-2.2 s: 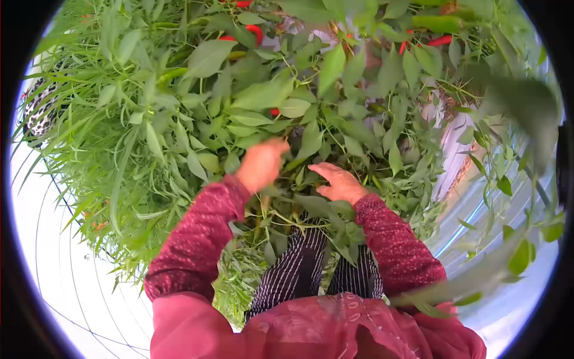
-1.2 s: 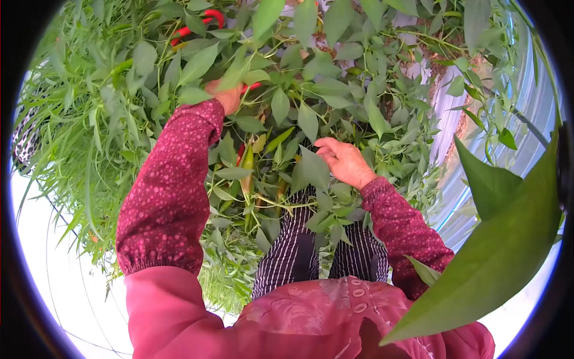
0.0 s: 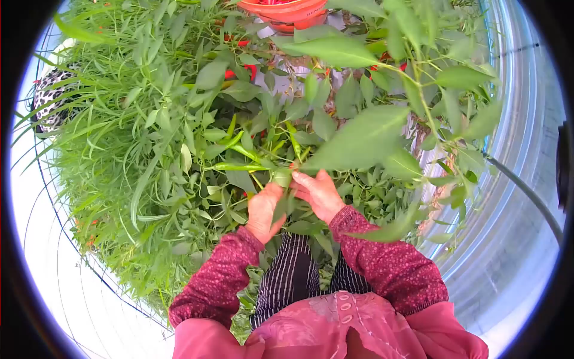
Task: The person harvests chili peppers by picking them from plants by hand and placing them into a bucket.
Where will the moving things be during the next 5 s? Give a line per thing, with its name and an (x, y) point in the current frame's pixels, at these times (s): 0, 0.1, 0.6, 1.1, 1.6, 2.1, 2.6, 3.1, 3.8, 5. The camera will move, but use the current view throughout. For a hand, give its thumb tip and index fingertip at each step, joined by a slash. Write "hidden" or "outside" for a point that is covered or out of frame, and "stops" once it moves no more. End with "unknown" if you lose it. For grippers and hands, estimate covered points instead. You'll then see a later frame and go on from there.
bunch of red and green chilies: hidden (298, 195) (301, 159) (310, 200) hidden hidden hidden hidden (270, 138) (266, 124)
left hand: (280, 202)/(281, 188) (284, 202)/(286, 183) (271, 193)/(275, 166) (253, 202)/(258, 180) (261, 218)/(268, 203) (254, 136)/(257, 136) (214, 146)/(215, 142) (246, 140)/(248, 136) (236, 147)/(236, 140) (238, 115)/(243, 105)
right hand: (296, 175)/(296, 170) (304, 172)/(302, 167) (293, 161)/(288, 158) (315, 211)/(314, 188) (250, 158)/(250, 150) (252, 182)/(252, 176) (263, 188)/(264, 183) (262, 189)/(260, 181) (268, 144)/(268, 131) (257, 129)/(254, 126)

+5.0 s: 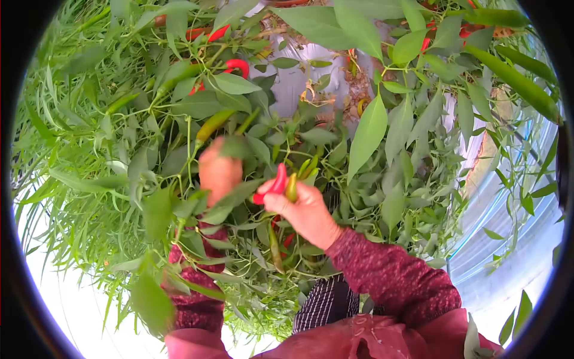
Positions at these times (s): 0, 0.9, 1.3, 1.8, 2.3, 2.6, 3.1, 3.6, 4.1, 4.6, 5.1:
bunch of red and green chilies: (279, 187) (308, 204) (315, 210) (328, 213) (320, 208) (319, 205) (328, 202) (338, 203) (346, 198) (483, 72) hidden
bunch of red chilies: hidden (215, 110) (189, 145) (192, 139) (195, 135) (197, 126) (197, 165) (231, 193) (218, 153) (195, 56) hidden
left hand: (232, 153)/(235, 136) (192, 96)/(189, 92) (192, 131)/(193, 138) (202, 124)/(193, 120) (174, 112)/(182, 116) (175, 108)/(183, 111) (184, 148)/(195, 152) (221, 182)/(222, 175) (229, 79)/(223, 80) (168, 14)/(172, 3) outside
right hand: (267, 201)/(261, 192) (300, 215)/(294, 202) (307, 220)/(300, 206) (317, 224)/(310, 212) (313, 218)/(306, 206) (313, 214)/(305, 203) (322, 209)/(313, 199) (333, 212)/(324, 199) (341, 209)/(331, 198) (463, 70)/(424, 35) unknown

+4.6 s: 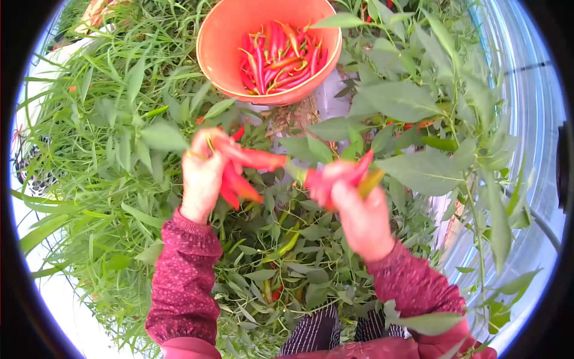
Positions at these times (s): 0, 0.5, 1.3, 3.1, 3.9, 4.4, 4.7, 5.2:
small bunch of long red chilies: hidden hidden (251, 145) (377, 160) (389, 146) hidden hidden hidden
left hand: (225, 143)/(226, 136) (243, 115)/(245, 111) (240, 156)/(240, 148) (392, 127)/(391, 115) (402, 125)/(404, 135) (405, 130)/(404, 132) (389, 159)/(388, 151) (385, 144)/(377, 128)
right hand: (332, 184)/(323, 171) (327, 91)/(319, 77) (339, 204)/(333, 194) (412, 119)/(413, 114) (443, 177)/(436, 174) (424, 120)/(421, 98) (409, 118)/(404, 101) (451, 179)/(447, 167)

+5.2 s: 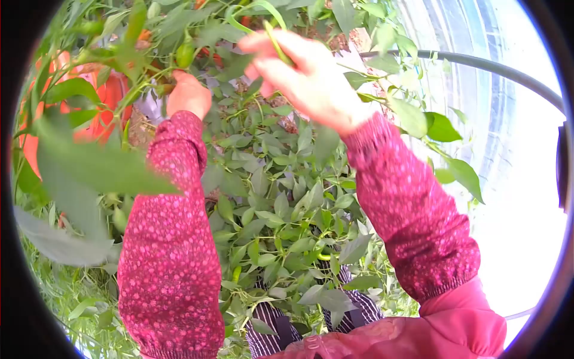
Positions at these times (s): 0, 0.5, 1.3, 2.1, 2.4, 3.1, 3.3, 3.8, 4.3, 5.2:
orange plastic bucket: (76, 108) (76, 108) (76, 108) (76, 108) (76, 108) (76, 108) (76, 108) (76, 108) (76, 108) (65, 121)
small bunch of long red chilies: hidden hidden (175, 106) (182, 136) (187, 155) (159, 218) (172, 208) (68, 284) hidden hidden
slender red chili: hidden hidden hidden hidden hidden (337, 295) (316, 297) (151, 304) hidden hidden
left hand: (194, 87)/(176, 75) (182, 75)/(170, 73) (176, 81)/(163, 80) (198, 105)/(189, 105) (194, 99)/(192, 107) (172, 240)/(178, 225) (170, 253)/(178, 233) (50, 267)/(49, 248) (36, 210)/(34, 207) (46, 212)/(42, 209)
right hand: (263, 69)/(251, 55) (322, 224)/(314, 211) (317, 236)/(316, 224) (318, 235)/(315, 220) (319, 237)/(316, 221) (281, 264)/(269, 245) (260, 263)/(254, 248) (89, 263)/(93, 232) (44, 122)/(57, 85) (78, 73)/(94, 69)

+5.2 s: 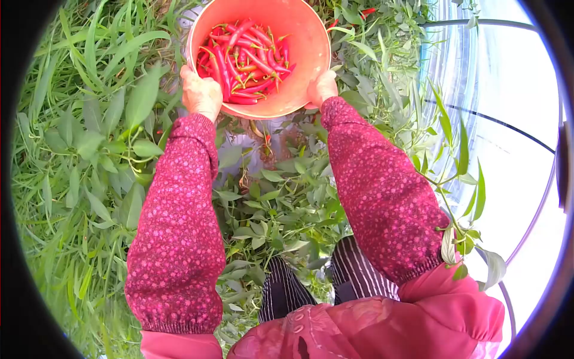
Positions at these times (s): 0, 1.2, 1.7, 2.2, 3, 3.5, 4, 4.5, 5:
orange plastic bucket: (258, 56) (225, 77) (225, 73) (226, 72) (236, 66) stops
orange-red chili: hidden (372, 108) (372, 108) (367, 104) (421, 94) (345, 99) (358, 93) (389, 96) (349, 52)
red chili: hidden hidden hidden hidden hidden hidden (353, 98) (380, 101) (348, 49)
left hand: (205, 77)/(188, 64) (188, 93)/(176, 85) (191, 90)/(176, 89) (189, 94)/(175, 96) (350, 124)/(339, 116) (355, 127)/(343, 119) (358, 122)/(352, 113) (370, 113)/(370, 105) (282, 66)/(275, 57)
right hand: (317, 74)/(315, 77) (369, 138)/(369, 126) (381, 118)/(380, 115) (373, 115)/(373, 113) (413, 101)/(410, 97) (345, 104)/(346, 105) (354, 99)/(353, 103) (388, 103)/(389, 107) (369, 61)/(357, 54)

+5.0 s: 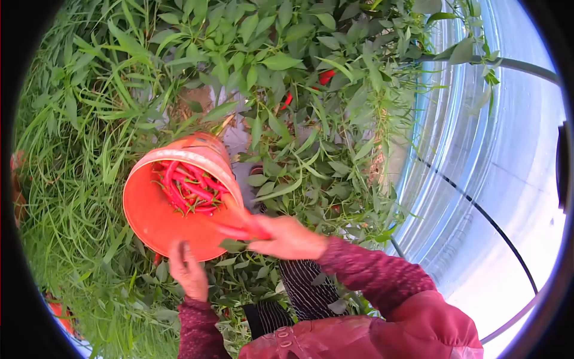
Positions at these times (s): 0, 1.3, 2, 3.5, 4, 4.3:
orange plastic bucket: (184, 196) (183, 122) (191, 119) (135, 148) (146, 123) (146, 123)
left hand: (189, 249)/(183, 240) (140, 170)/(130, 156) (153, 168)/(139, 155) (98, 202)/(98, 200) (185, 204)/(186, 198) (250, 170)/(251, 163)
right hand: (257, 244)/(255, 223) (246, 103)/(248, 82) (253, 100)/(258, 83) (333, 85)/(335, 81) (341, 77)/(345, 76) (369, 68)/(362, 65)

